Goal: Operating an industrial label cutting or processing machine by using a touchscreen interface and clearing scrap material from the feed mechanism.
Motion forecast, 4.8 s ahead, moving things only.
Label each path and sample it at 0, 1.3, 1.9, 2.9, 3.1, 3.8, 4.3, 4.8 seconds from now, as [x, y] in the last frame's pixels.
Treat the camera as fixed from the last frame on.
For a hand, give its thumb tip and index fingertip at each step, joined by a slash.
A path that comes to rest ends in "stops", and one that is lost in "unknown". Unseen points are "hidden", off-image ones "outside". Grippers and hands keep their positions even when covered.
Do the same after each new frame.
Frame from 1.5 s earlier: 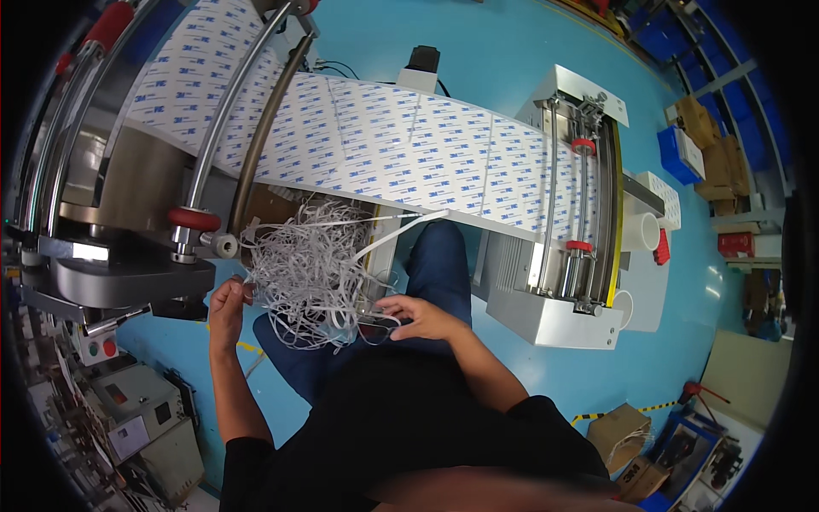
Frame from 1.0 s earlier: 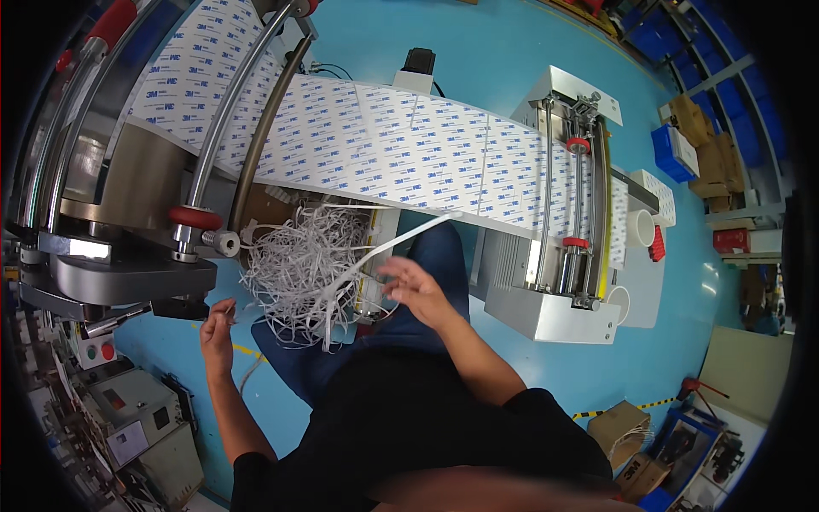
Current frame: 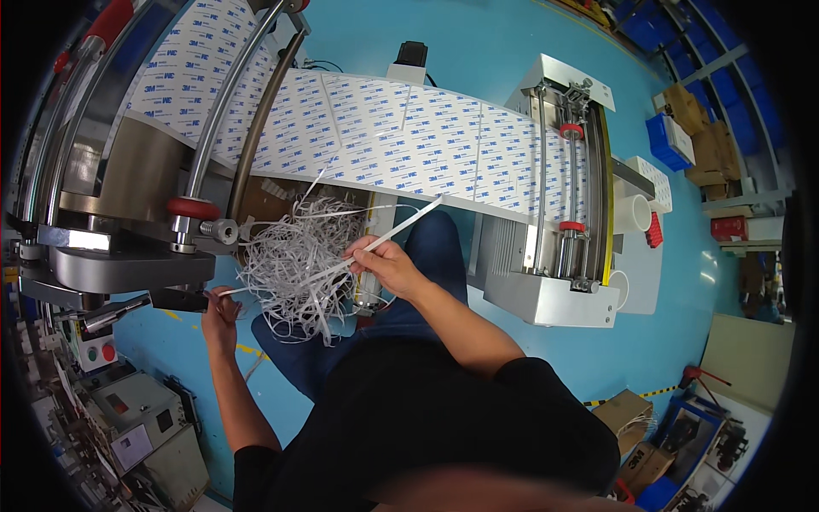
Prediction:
wide white edge trim strip: [388, 236] [366, 250] [364, 235] [240, 230] stops
thin white trim strip: [241, 291] [296, 186] [267, 195] [201, 261] [203, 257] [165, 278] [141, 291] [141, 296]
left hand: [213, 291]/[228, 295] [202, 283]/[202, 276] [240, 205]/[252, 214] [178, 265]/[184, 269] [179, 262]/[185, 267] [145, 280]/[149, 288] [119, 300]/[124, 306] [118, 305]/[124, 308]
right hand: [358, 252]/[348, 252] [293, 278]/[290, 277] [299, 272]/[296, 271] [298, 242]/[299, 237] [275, 238]/[279, 235] [233, 237]/[236, 229] [257, 218]/[257, 221] [297, 232]/[295, 234]

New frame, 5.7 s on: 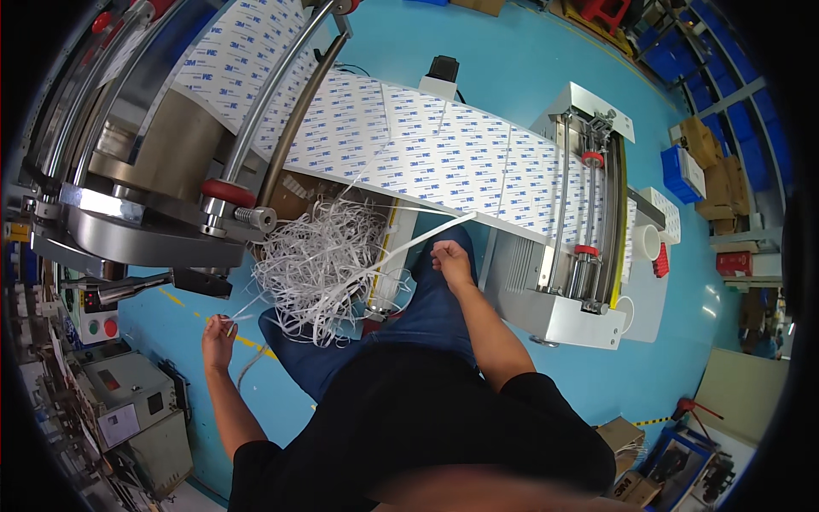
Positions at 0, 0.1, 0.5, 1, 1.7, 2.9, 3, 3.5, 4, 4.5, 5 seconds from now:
tangled white scrap strips: [319, 266] [319, 266] [319, 266] [319, 266] [319, 266] [319, 266] [319, 266] [250, 264] [229, 271] [226, 268] [218, 245]
wide white edge trim strip: [409, 244] [409, 244] [409, 244] [409, 244] [409, 244] [409, 244] [409, 244] [321, 223] [345, 215] [333, 216] [333, 216]
thin white trim strip: [243, 311] [236, 302] [231, 303] [231, 307] [202, 305] [314, 220] [292, 215] [279, 187] [239, 196] [221, 192] [176, 229]
left hand: [212, 317]/[221, 318] [213, 310]/[225, 310] [205, 312]/[221, 302] [202, 322]/[213, 318] [175, 315]/[180, 316] [170, 311]/[176, 319] [157, 314]/[162, 321] [227, 235]/[226, 227] [229, 205]/[243, 209] [210, 207]/[211, 204] [168, 239]/[171, 234]
right hand: [437, 248]/[434, 248] [437, 248]/[434, 247] [437, 247]/[435, 245] [438, 246]/[435, 243] [309, 219]/[298, 212] [312, 222]/[297, 225] [283, 222]/[269, 226] [216, 273]/[212, 274] [303, 243]/[296, 240] [368, 248]/[363, 243] [327, 231]/[323, 228]

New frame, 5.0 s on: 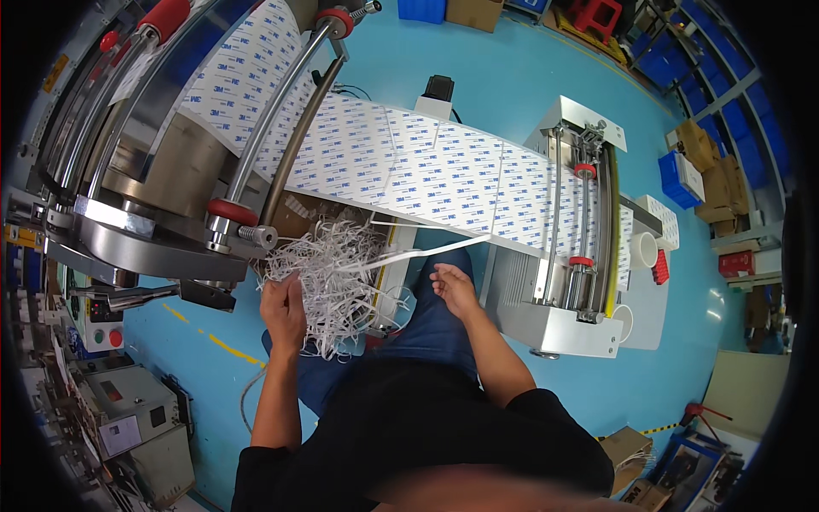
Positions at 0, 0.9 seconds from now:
right hand: [444, 270]/[437, 266] [668, 258]/[662, 249]

